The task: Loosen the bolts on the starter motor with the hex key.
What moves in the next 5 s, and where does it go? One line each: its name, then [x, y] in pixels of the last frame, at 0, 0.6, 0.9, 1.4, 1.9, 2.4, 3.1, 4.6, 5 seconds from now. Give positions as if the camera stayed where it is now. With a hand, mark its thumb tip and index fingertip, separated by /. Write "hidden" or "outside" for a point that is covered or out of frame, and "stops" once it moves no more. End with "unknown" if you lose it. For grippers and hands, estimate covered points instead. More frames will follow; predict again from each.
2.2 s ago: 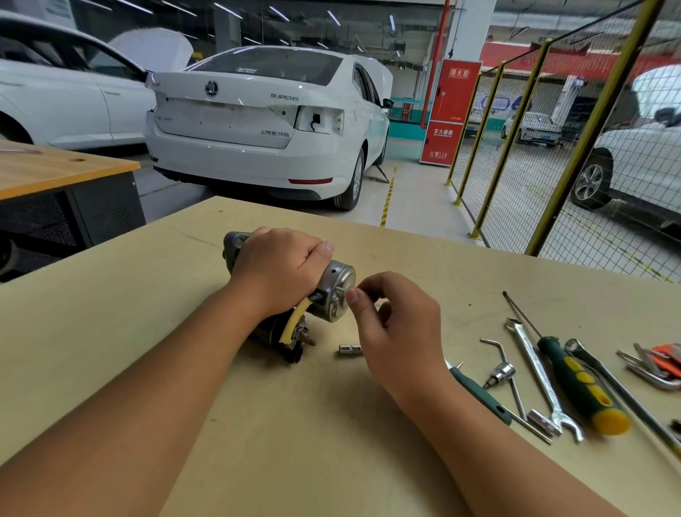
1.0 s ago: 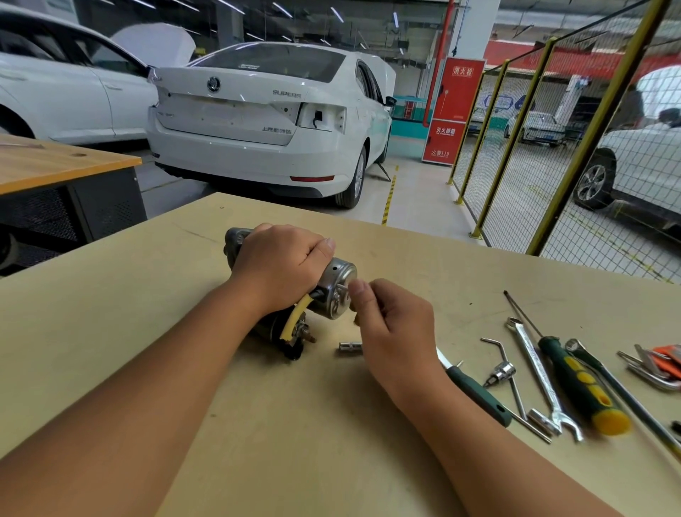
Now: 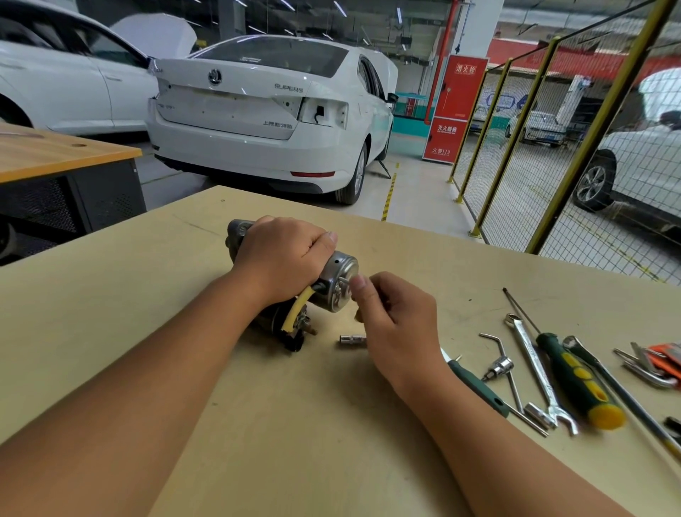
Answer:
right hand: [354, 277]/[356, 301] [349, 278]/[354, 300] [346, 279]/[349, 294] [339, 287]/[350, 279] [359, 273]/[356, 306] [349, 282]/[351, 297] [354, 276]/[350, 301] [352, 273]/[352, 295] [355, 272]/[353, 301]

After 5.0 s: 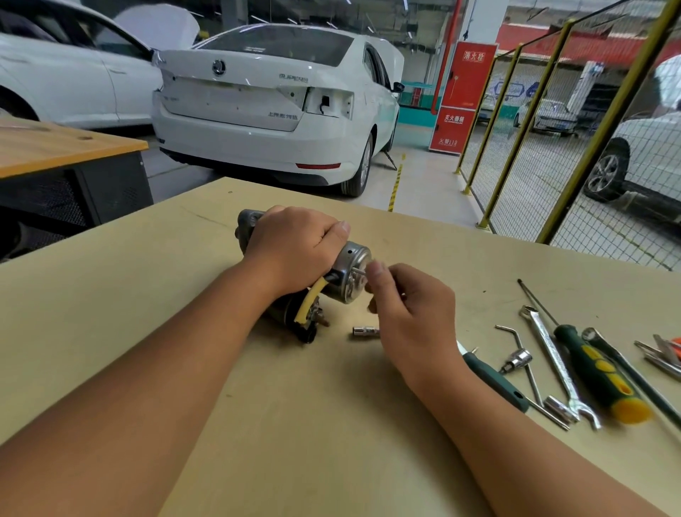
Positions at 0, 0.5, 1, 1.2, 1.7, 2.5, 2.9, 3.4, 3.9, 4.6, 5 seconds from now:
starter motor: [314, 276] [315, 276] [315, 277] [315, 276] [300, 277] [300, 278] [300, 278] [297, 277] stops
slim chrome socket with extension: [366, 332] [366, 332] [366, 332] [366, 332] [367, 323] [368, 312] [384, 277] [389, 273] [359, 295] [355, 304] [359, 297]
long steel bolt: [360, 272] [359, 271] [361, 273] [362, 274] [336, 282] stops
left hand: [346, 216]/[332, 250] [346, 217]/[327, 252] [346, 217]/[327, 252] [345, 219]/[325, 253] [336, 224]/[327, 251] stops
right hand: [370, 263]/[368, 292] [361, 276]/[366, 278] [354, 271]/[361, 271] [381, 259]/[368, 279] [366, 326]/[353, 325] [371, 305]/[372, 293] [388, 264]/[393, 260] [392, 294]/[392, 280] [367, 276]/[368, 311] [358, 293]/[372, 319] [367, 285]/[371, 315]

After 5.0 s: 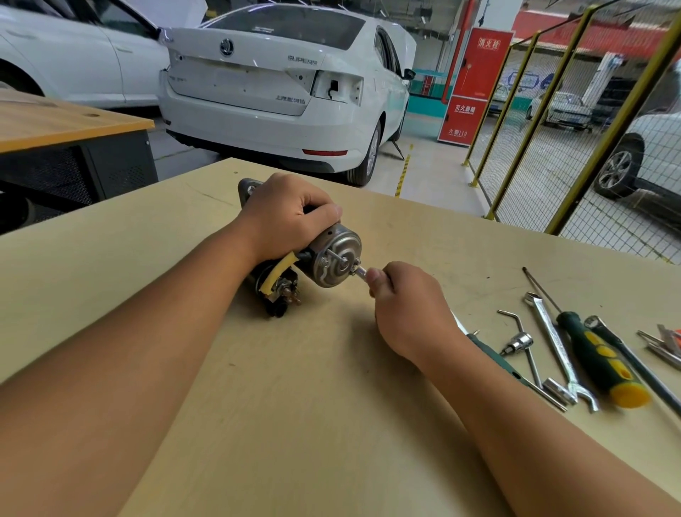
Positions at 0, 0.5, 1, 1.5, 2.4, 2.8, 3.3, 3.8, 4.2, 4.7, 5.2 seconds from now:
starter motor: [298, 253] [299, 252] [298, 252] [299, 252] [299, 252] [298, 252] [298, 252] [298, 251] [297, 251] [311, 252] [318, 255]
slim chrome socket with extension: [363, 274] [355, 283] [359, 275] [356, 276] [366, 280] [366, 281] [364, 280] [364, 280] [367, 298] stops
long steel bolt: [338, 257] [338, 257] [338, 257] [338, 257] [338, 257] [338, 257] [338, 257] [338, 257] [338, 257] [359, 246] [365, 246]
right hand: [371, 264]/[373, 294] [359, 275]/[363, 301] [356, 275]/[361, 287] [360, 276]/[373, 303] [353, 278]/[362, 284] [353, 282]/[370, 282] [349, 280]/[367, 282] [352, 281]/[366, 282] [358, 289]/[363, 292] [372, 242]/[366, 273] [373, 243]/[371, 266]

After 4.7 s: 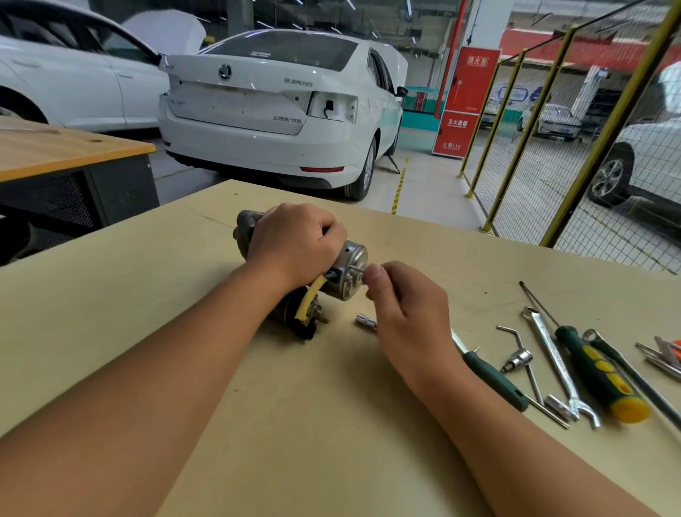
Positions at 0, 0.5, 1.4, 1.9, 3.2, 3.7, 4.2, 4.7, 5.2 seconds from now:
slim chrome socket with extension: [368, 322] [368, 322] [368, 322] hidden [405, 299] [384, 283] [382, 285] [383, 286] [405, 298]
right hand: [370, 265]/[366, 294] [372, 265]/[371, 288] [366, 269]/[376, 291] [348, 299]/[365, 292] [377, 273]/[374, 287] [395, 267]/[391, 263] [395, 261]/[387, 309] [389, 266]/[395, 315] [376, 276]/[387, 310]

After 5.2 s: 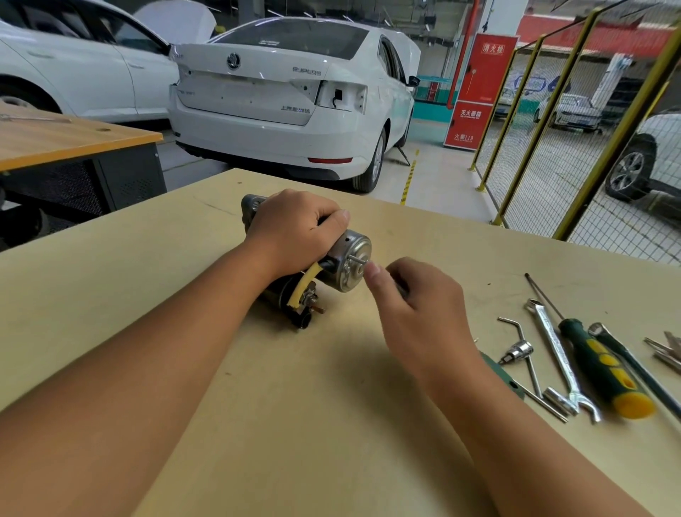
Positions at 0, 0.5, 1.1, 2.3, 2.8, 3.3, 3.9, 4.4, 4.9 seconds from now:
slim chrome socket with extension: [400, 286] [372, 266] [377, 269] [385, 269] [369, 269] [395, 281] [411, 281] [372, 276] [371, 278]
right hand: [371, 262]/[382, 297] [381, 256]/[372, 275] [382, 262]/[387, 251] [395, 255]/[390, 258] [376, 270]/[369, 282] [365, 272]/[366, 260] [372, 260]/[388, 254] [375, 253]/[369, 282] [378, 251]/[364, 283]

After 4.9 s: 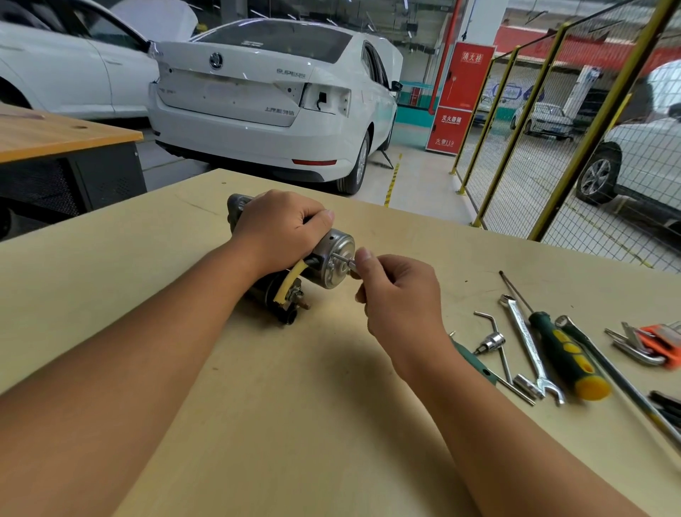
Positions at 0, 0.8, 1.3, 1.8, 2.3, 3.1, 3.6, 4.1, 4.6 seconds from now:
slim chrome socket with extension: [355, 274] [365, 270] [362, 267] [361, 268] hidden hidden [348, 294] [348, 328] hidden
left hand: [329, 208]/[312, 241] [329, 208]/[309, 241] [329, 208]/[307, 239] [329, 209]/[310, 241] [328, 205]/[320, 235] stops
right hand: [361, 248]/[348, 279] [344, 265]/[353, 268] [342, 268]/[361, 265] [341, 266]/[357, 274] [346, 256]/[364, 283] [349, 256]/[357, 280] [343, 263]/[346, 280] [346, 259]/[351, 282] [332, 260]/[345, 255]

